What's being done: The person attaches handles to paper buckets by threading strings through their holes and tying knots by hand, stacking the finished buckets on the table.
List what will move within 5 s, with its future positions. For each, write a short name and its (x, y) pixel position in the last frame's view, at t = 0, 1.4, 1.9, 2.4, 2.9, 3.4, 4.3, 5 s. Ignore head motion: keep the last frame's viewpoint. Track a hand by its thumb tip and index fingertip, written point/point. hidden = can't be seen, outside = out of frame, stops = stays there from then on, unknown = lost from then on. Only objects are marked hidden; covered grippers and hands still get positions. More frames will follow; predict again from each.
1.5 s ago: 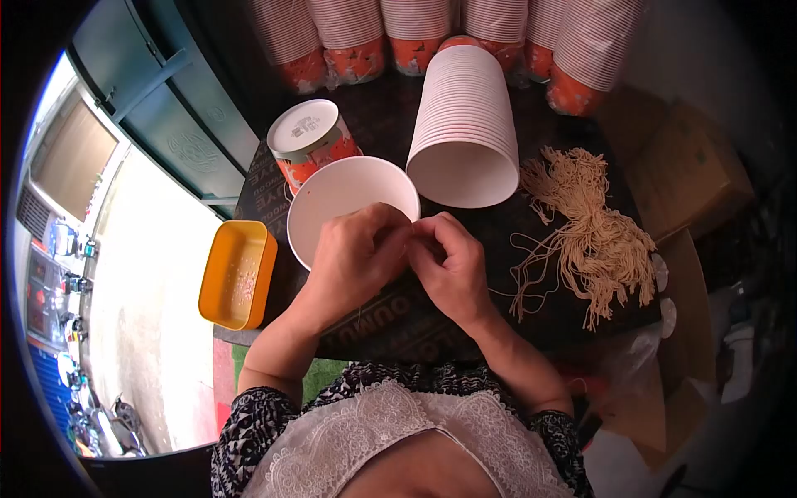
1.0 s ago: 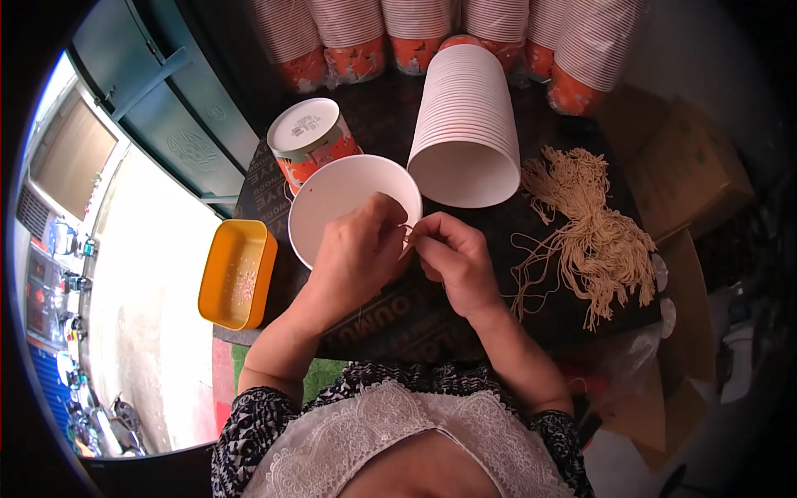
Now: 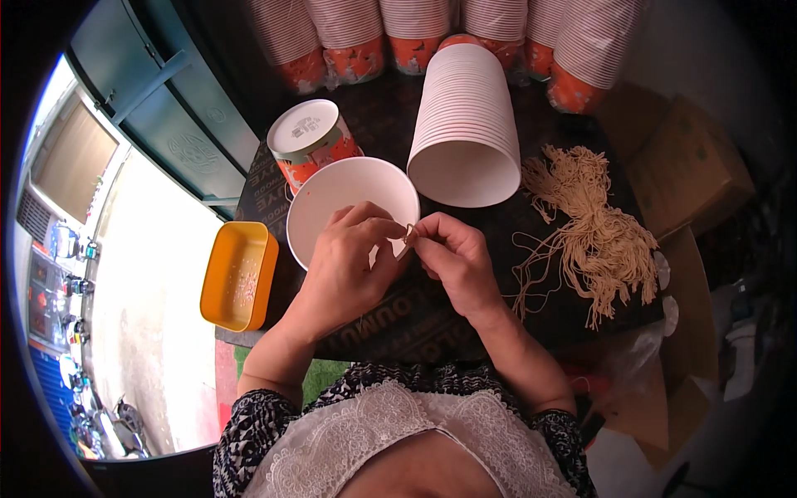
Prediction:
orange Halloween paper bucket: (349, 197) (360, 208) (354, 248) (361, 299) (320, 226) (319, 218) stops
tan handle string: (410, 234) (430, 246) (410, 238) (381, 224) (395, 213) (412, 226) (388, 218) (374, 213)
left hand: (393, 249)/(397, 239) (387, 249)/(385, 248) (333, 259)/(351, 245) (317, 350)/(311, 341) (352, 276)/(346, 271) (436, 310)/(425, 295) (386, 299)/(383, 294) (337, 281)/(339, 287)
right hand: (413, 237)/(409, 242) (469, 233)/(462, 222) (417, 228)/(419, 230) (392, 211)/(383, 211) (478, 228)/(456, 225) (484, 232)/(471, 231) (407, 289)/(411, 285) (399, 256)/(406, 261)

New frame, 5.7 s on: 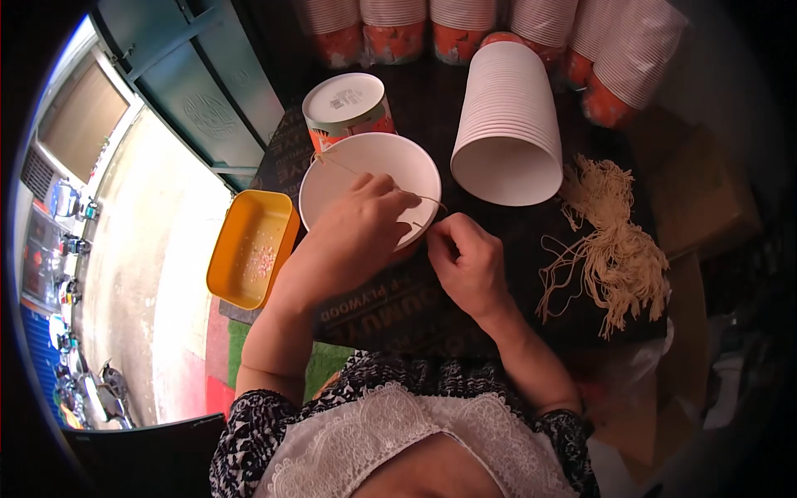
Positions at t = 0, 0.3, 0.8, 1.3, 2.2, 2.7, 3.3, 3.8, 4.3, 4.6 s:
orange Halloween paper bucket: (366, 174) (367, 176) (375, 174) (381, 172) (399, 162) (404, 159) (408, 160) (403, 163) (408, 171) (416, 178)
tan handle string: (426, 199) (429, 198) (434, 192) (444, 187) (441, 194) (453, 192) (454, 191) (452, 167) (452, 172) (458, 173)
left hand: (398, 228)/(413, 201) (409, 230)/(403, 227) (423, 235)/(417, 235) (431, 229)/(428, 226) (436, 214)/(435, 212) (440, 215)/(437, 207) (443, 209)/(442, 210) (443, 220)/(439, 208) (439, 210)/(436, 199) (450, 215)/(443, 208)
right hand: (432, 234)/(440, 235) (431, 234)/(440, 231) (438, 237)/(438, 231) (463, 223)/(460, 213) (471, 203)/(458, 194) (462, 219)/(459, 208) (465, 222)/(471, 217) (468, 213)/(462, 198) (465, 214)/(456, 197) (463, 210)/(456, 194)

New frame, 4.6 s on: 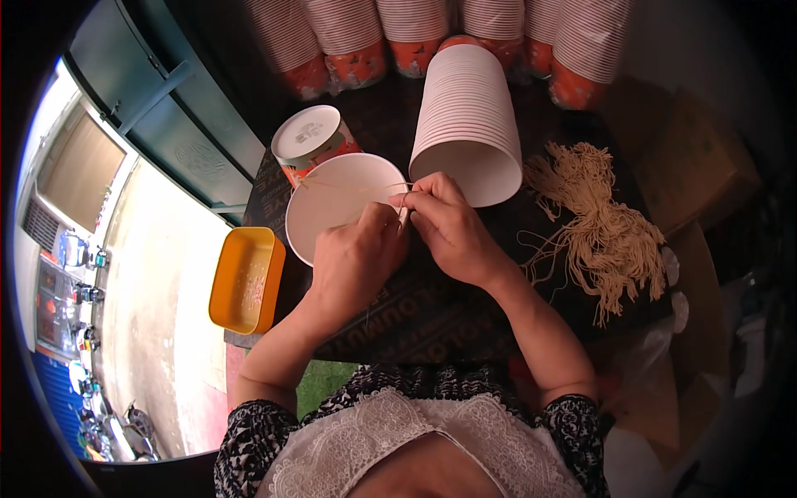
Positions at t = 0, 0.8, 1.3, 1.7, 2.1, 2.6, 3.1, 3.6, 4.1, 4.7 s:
tan handle string: (401, 186) (397, 208) (394, 217) (399, 212) (362, 202) (356, 200) (345, 193) (354, 194) (353, 193) (359, 197)
left hand: (398, 226)/(389, 221) (387, 223)/(383, 220) (375, 215)/(367, 221) (380, 220)/(375, 217) (386, 241)/(383, 235) (392, 241)/(388, 235) (397, 241)/(392, 235) (389, 234)/(386, 232) (389, 231)/(387, 224) (387, 240)/(387, 230)
right hand: (414, 220)/(403, 206) (412, 232)/(413, 228) (424, 242)/(420, 240) (417, 231)/(420, 226) (410, 223)/(414, 219) (405, 225)/(410, 223) (404, 224)/(410, 219) (412, 230)/(412, 222) (406, 234)/(405, 229) (408, 232)/(399, 236)

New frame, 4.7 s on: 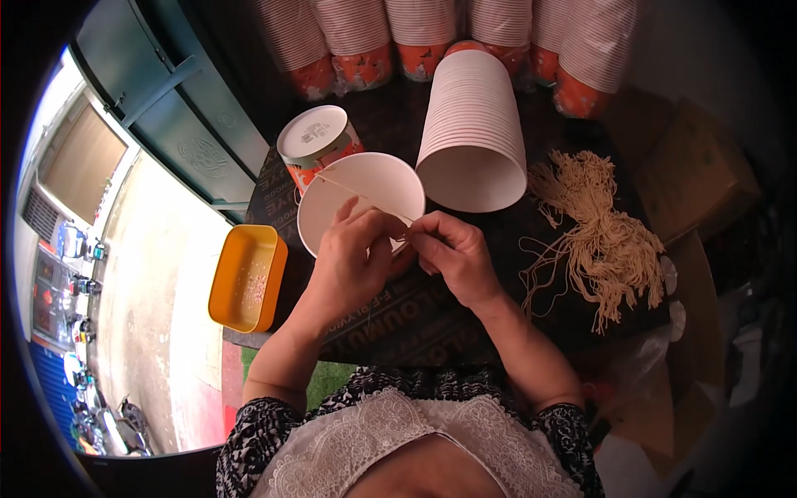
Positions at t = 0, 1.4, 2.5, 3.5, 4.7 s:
orange Halloween paper bucket: (360, 195) (368, 206) (272, 197) (227, 137) (303, 132)
tan handle string: (367, 199) (406, 190) hidden (254, 194) (276, 181)
left hand: (394, 242)/(394, 233) (382, 250)/(380, 252) (246, 301)/(238, 298) (185, 156)/(182, 154) (278, 119)/(280, 113)
right hand: (415, 235)/(406, 239) (431, 229)/(443, 232) (357, 272)/(349, 249) (431, 247)/(424, 248) (422, 254)/(419, 255)

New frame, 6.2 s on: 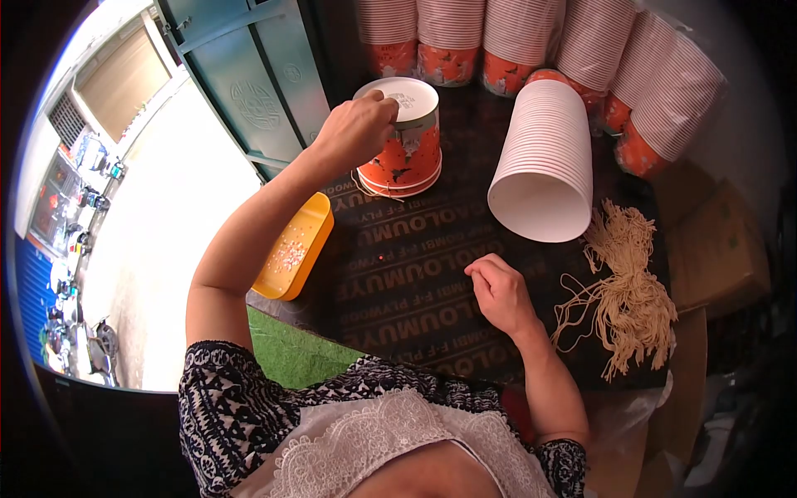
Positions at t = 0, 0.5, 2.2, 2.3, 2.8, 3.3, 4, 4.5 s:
orange Halloween paper bucket: (402, 139) (403, 139) (404, 136) (404, 134) (415, 120) (403, 116) stops
orange Halloween paper bucket: (401, 193) (401, 193) (402, 185) (402, 182) (413, 165) (404, 164) stops
tan handle string: (361, 184) (361, 184) (365, 179) (365, 175) (391, 168) (362, 161) stops
left hand: (386, 125)/(385, 122) (387, 126)/(385, 121) (381, 127)/(386, 120) (381, 124)/(389, 116) (396, 107)/(399, 90) (467, 194)/(468, 178) (488, 195)/(481, 194) (483, 222)/(483, 214)
right hand: (476, 273)/(472, 270) (475, 272)/(472, 271) (473, 275)/(470, 273) (473, 275)/(470, 273) (476, 271)/(472, 268) (570, 232)/(577, 228) (576, 225)/(583, 233) (567, 242)/(567, 243)

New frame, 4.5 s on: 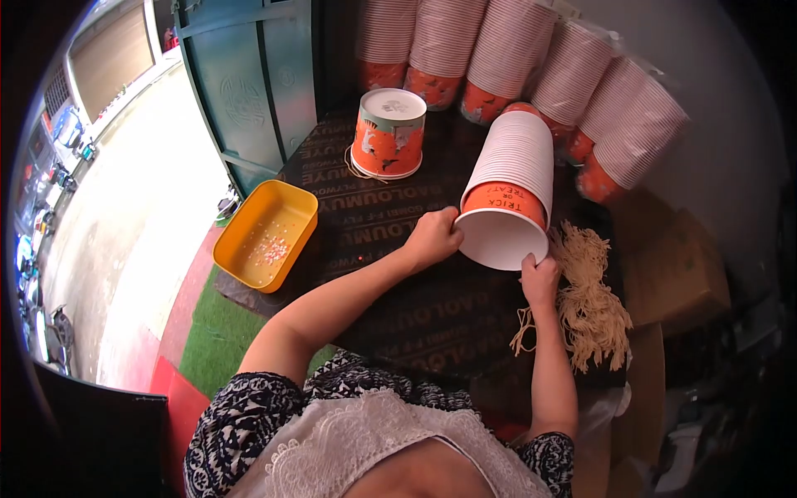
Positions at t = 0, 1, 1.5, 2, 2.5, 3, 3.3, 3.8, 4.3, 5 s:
tan handle string: (350, 166) (350, 166) (357, 170) (369, 173) (371, 174) (361, 173) (367, 174) (363, 172) (362, 173) (350, 167)
left hand: (457, 231)/(456, 225) (375, 211)/(374, 199) (375, 201)/(374, 194) (378, 201)/(378, 192) (379, 203)/(378, 195) (378, 201)/(378, 193) (378, 202)/(379, 194) (378, 201)/(379, 195) (379, 202)/(379, 195) (378, 204)/(380, 186)
right hand: (530, 253)/(529, 255) (402, 193)/(397, 187) (400, 186)/(396, 178) (400, 185)/(393, 176) (400, 186)/(392, 177) (404, 187)/(396, 183) (396, 182)/(398, 179) (390, 178)/(397, 179) (392, 174)/(396, 177) (397, 129)/(408, 111)

